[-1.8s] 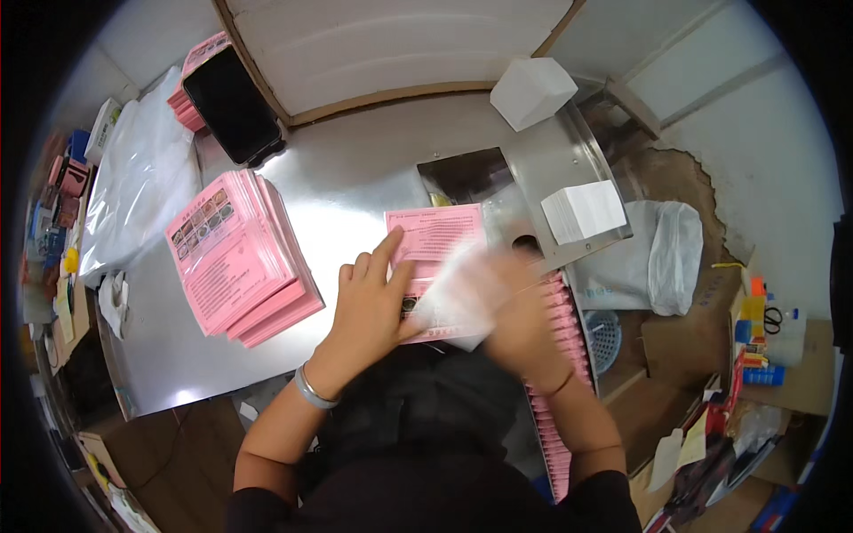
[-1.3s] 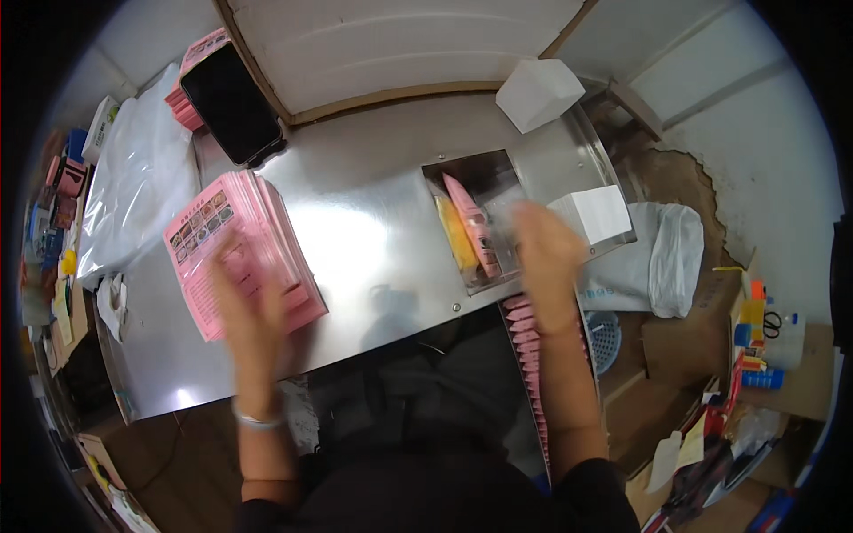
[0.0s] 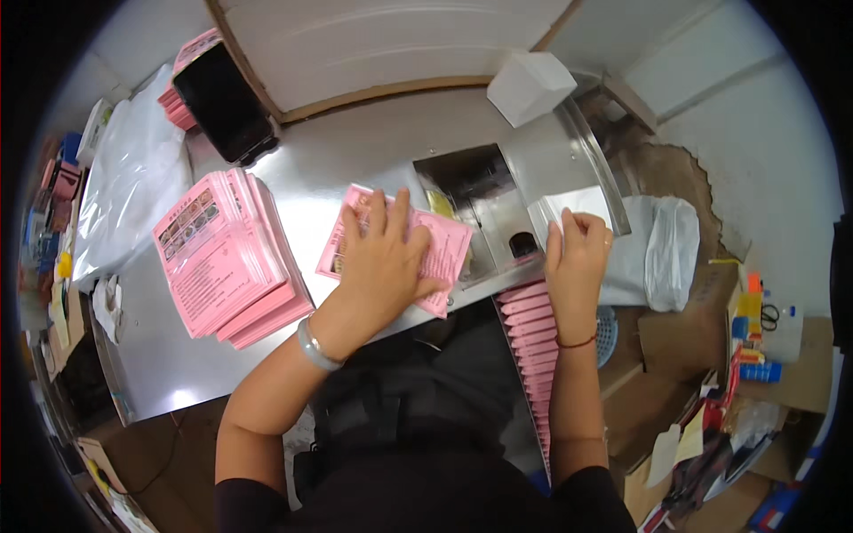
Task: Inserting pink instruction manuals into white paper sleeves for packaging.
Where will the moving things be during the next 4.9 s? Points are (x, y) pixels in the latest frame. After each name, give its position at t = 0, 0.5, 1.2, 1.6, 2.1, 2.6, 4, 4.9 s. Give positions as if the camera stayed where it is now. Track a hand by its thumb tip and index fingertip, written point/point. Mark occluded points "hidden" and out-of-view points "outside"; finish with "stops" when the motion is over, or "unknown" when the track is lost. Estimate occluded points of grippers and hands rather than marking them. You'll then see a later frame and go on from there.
pink printed plastic sleeve: (400, 251) (436, 297) (457, 215) (500, 218) hidden hidden hidden hidden
pink printed plastic sleeve: (213, 253) (213, 253) (213, 253) (233, 232) (430, 275) (414, 259) (441, 220) (512, 248)
pink printed plastic sleeve: hidden hidden hidden hidden (227, 245) (227, 245) (227, 245) (418, 257)
folded white tissues: hidden hidden hidden (577, 213) (526, 255) (416, 251) hidden hidden
folded white tissues: hidden hidden hidden hidden hidden hidden (578, 215) (411, 321)
left hand: (429, 275)/(408, 229) (416, 336)/(409, 296) (310, 328)/(306, 247) (232, 260)/(215, 243) (415, 299)/(421, 270) (407, 301)/(425, 260) (461, 319)/(494, 279) (380, 297)/(380, 257)
right hand: (558, 230)/(566, 212) (585, 233)/(589, 202) (473, 221)/(475, 210) (555, 228)/(561, 211) (526, 263)/(533, 238) (561, 242)/(568, 221) (439, 247)/(439, 231) (451, 282)/(434, 256)

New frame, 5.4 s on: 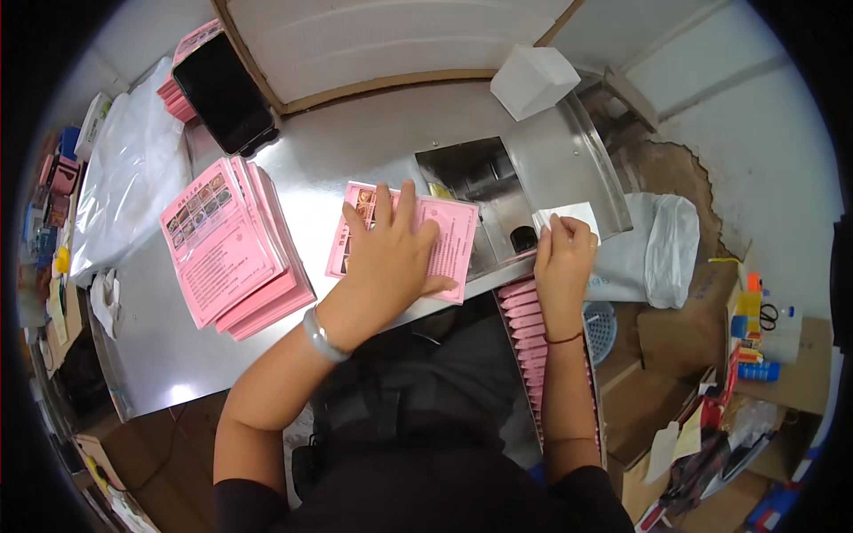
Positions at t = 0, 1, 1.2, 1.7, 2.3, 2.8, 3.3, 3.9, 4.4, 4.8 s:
pink printed plastic sleeve: (405, 244) (476, 217) (511, 215) (511, 215) hidden hidden hidden hidden hidden hidden
pink printed plastic sleeve: (221, 243) (221, 243) (221, 243) (234, 223) (444, 261) (425, 253) (424, 237) (463, 205) (503, 209) (503, 209)
pink printed plastic sleeve: hidden hidden hidden hidden (235, 236) (235, 236) (235, 236) (235, 236) (389, 246) (415, 253)
stack of white tissues: (533, 81) (533, 81) (533, 81) (534, 78) (570, 189) (573, 222) stops
folded white tissues: hidden hidden hidden hidden (601, 172) (427, 259) hidden hidden hidden hidden
folded white tissues: hidden hidden hidden hidden hidden hidden hidden hidden (584, 204) (414, 301)
left hand: (439, 278)/(422, 232) (405, 322)/(397, 235) (248, 313)/(237, 245) (264, 270)/(235, 236) (454, 305)/(443, 275) (417, 302)/(427, 274) (442, 276)/(426, 228) (473, 337)/(500, 286) (395, 281)/(382, 253) (381, 295)/(385, 259)
right hand: (552, 231)/(555, 214) (481, 212)/(485, 213) (560, 232)/(568, 211) (533, 66)/(542, 56) (597, 190)/(597, 168) (451, 257)/(437, 238) (586, 205)/(590, 182) (474, 208)/(480, 209) (568, 211)/(571, 190) (420, 324)/(394, 300)

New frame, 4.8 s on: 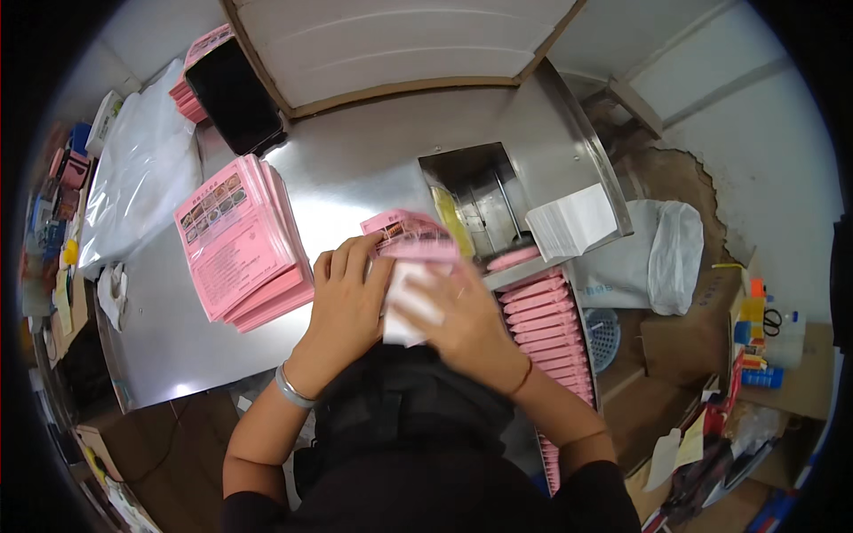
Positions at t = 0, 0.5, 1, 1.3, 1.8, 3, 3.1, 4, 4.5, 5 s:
pink printed plastic sleeve: (416, 256) (406, 254) (438, 268) (465, 214) (504, 215) hidden hidden hidden hidden hidden
pink printed plastic sleeve: (232, 237) (232, 237) (232, 237) (232, 237) (411, 261) (413, 255) (409, 254) (439, 267) (444, 274) (445, 275)
folded white tissues: hidden (581, 210) (425, 307) hidden hidden hidden hidden hidden hidden hidden
folded white tissues: hidden hidden hidden hidden hidden (580, 216) (576, 216) (434, 312) (605, 213) (584, 216)
left hand: (383, 297)/(387, 262) (433, 275)/(417, 231) (402, 295)/(419, 252) (441, 326)/(438, 281) (419, 283)/(397, 263) (416, 277)/(412, 229) (416, 281)/(409, 232) (406, 304)/(413, 259) (419, 309)/(412, 265) (420, 308)/(413, 265)
right hand: (421, 325)/(394, 301) (559, 223)/(563, 205) (435, 323)/(418, 302) (471, 216)/(473, 208) (565, 224)/(568, 209) (556, 231)/(561, 216) (557, 231)/(563, 216) (466, 314)/(443, 290) (584, 227)/(596, 203) (576, 224)/(581, 203)

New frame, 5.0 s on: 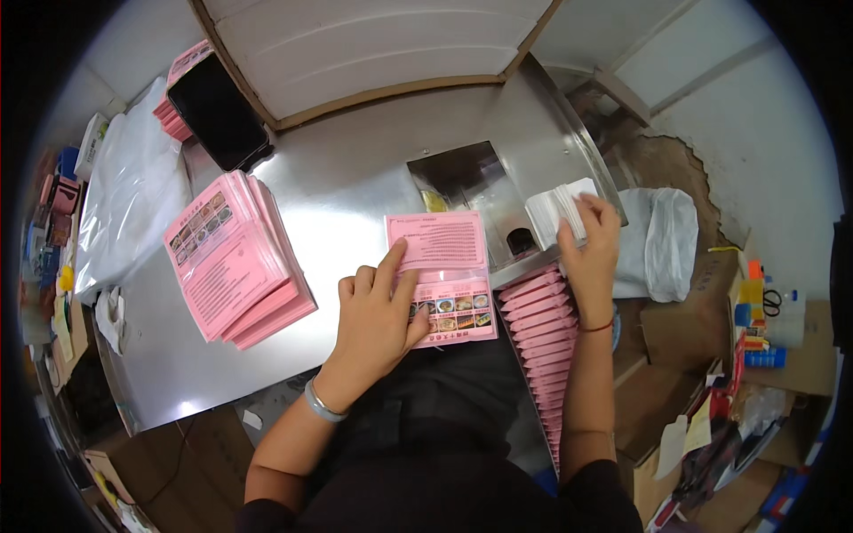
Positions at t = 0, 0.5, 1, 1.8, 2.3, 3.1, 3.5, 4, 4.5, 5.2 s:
pink printed plastic sleeve: (440, 278) (438, 230) (497, 214) hidden hidden hidden hidden hidden hidden hidden
pink printed plastic sleeve: (223, 256) (223, 256) (306, 248) (406, 264) (432, 276) (494, 218) (494, 218) hidden hidden hidden
pink printed plastic sleeve: hidden hidden (221, 258) (221, 258) (221, 258) (331, 245) (423, 271) (415, 252) (405, 250) (434, 278)
folded white tissues: hidden hidden hidden (560, 216) (506, 253) hidden hidden hidden hidden hidden
folded white tissues: hidden hidden hidden hidden hidden (555, 215) (562, 214) (414, 246) hidden hidden
folded white tissues: hidden hidden hidden hidden hidden hidden hidden hidden (562, 218) (446, 283)
left hand: (417, 313)/(407, 270) (458, 336)/(486, 295) (317, 264)/(299, 257) (401, 301)/(393, 266) (407, 309)/(409, 263) (340, 267)/(322, 262) (430, 317)/(419, 280) (402, 310)/(406, 273) (433, 286)/(409, 241) (413, 309)/(437, 264)
right hand: (569, 218)/(573, 196) (446, 241)/(441, 229) (549, 221)/(555, 205) (525, 239)/(525, 215) (512, 274)/(504, 245) (528, 232)/(541, 215) (548, 234)/(552, 214) (417, 255)/(409, 232) (544, 233)/(551, 218) (446, 291)/(436, 272)

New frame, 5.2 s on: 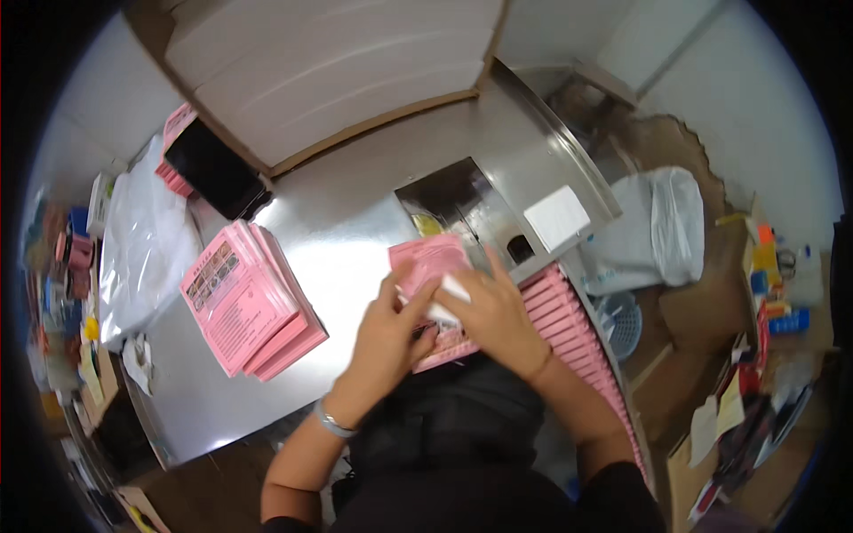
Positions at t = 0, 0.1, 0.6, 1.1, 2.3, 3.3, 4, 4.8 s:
pink printed plastic sleeve: (436, 296) (429, 262) (485, 234) hidden hidden hidden hidden hidden
stack of white tissues: hidden hidden hidden hidden hidden (485, 85) (597, 209) (612, 220)
left hand: (422, 327)/(437, 282) (456, 332)/(495, 292) (320, 316)/(289, 265) (308, 275)/(297, 233) (265, 64)/(192, 86) (386, 137)/(351, 69) (483, 92)/(461, 85) (563, 212)/(534, 158)
right hand: (450, 306)/(439, 290) (429, 295)/(427, 280) (532, 275)/(539, 274) (576, 403)/(579, 397) outside (596, 191)/(635, 168) (597, 288)/(619, 272) (603, 274)/(630, 254)

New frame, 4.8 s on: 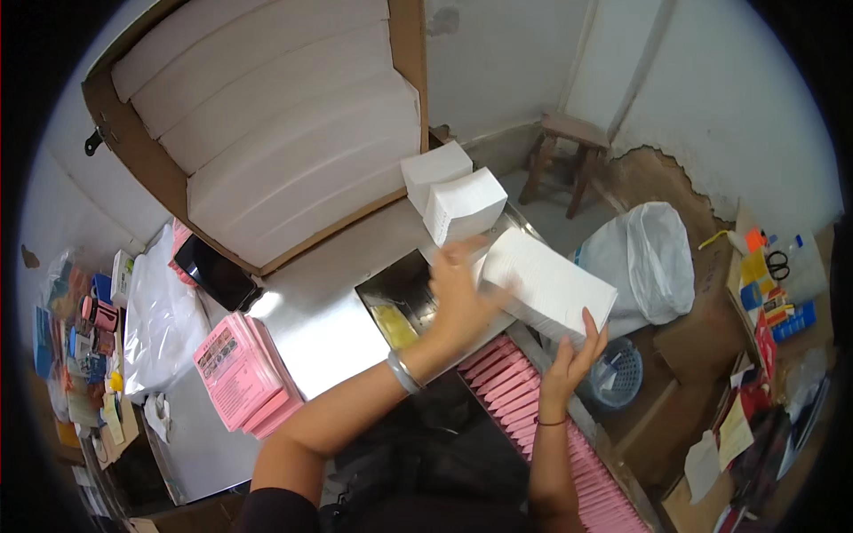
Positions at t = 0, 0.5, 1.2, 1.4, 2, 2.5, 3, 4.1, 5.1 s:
pink printed plastic sleeve: (239, 372) (239, 372) (237, 364) (299, 352) (391, 366) (385, 356) (395, 364) (436, 307) hidden
pink printed plastic sleeve: hidden hidden hidden (234, 367) (234, 367) (234, 367) (234, 367) (377, 363) (372, 361)
stack of white tissues: (549, 285) (577, 336) (445, 309) stops
folded white tissues: hidden hidden (513, 270) (517, 272) (508, 282) (380, 356) hidden hidden hidden
left hand: (506, 282)/(472, 235) (476, 255)/(440, 235) (244, 372)/(223, 358) (300, 357)/(290, 356) (391, 399)/(378, 371) (373, 394)/(368, 369) (400, 404)/(382, 373) (405, 385)/(387, 369) (385, 393)/(379, 365)
right hand: (558, 335)/(585, 310) (545, 345)/(586, 355) (501, 293)/(504, 275) (503, 298)/(507, 281) (502, 299)/(499, 270) (450, 324)/(447, 308) (512, 288)/(510, 258) (498, 296)/(499, 273) (489, 300)/(490, 277)

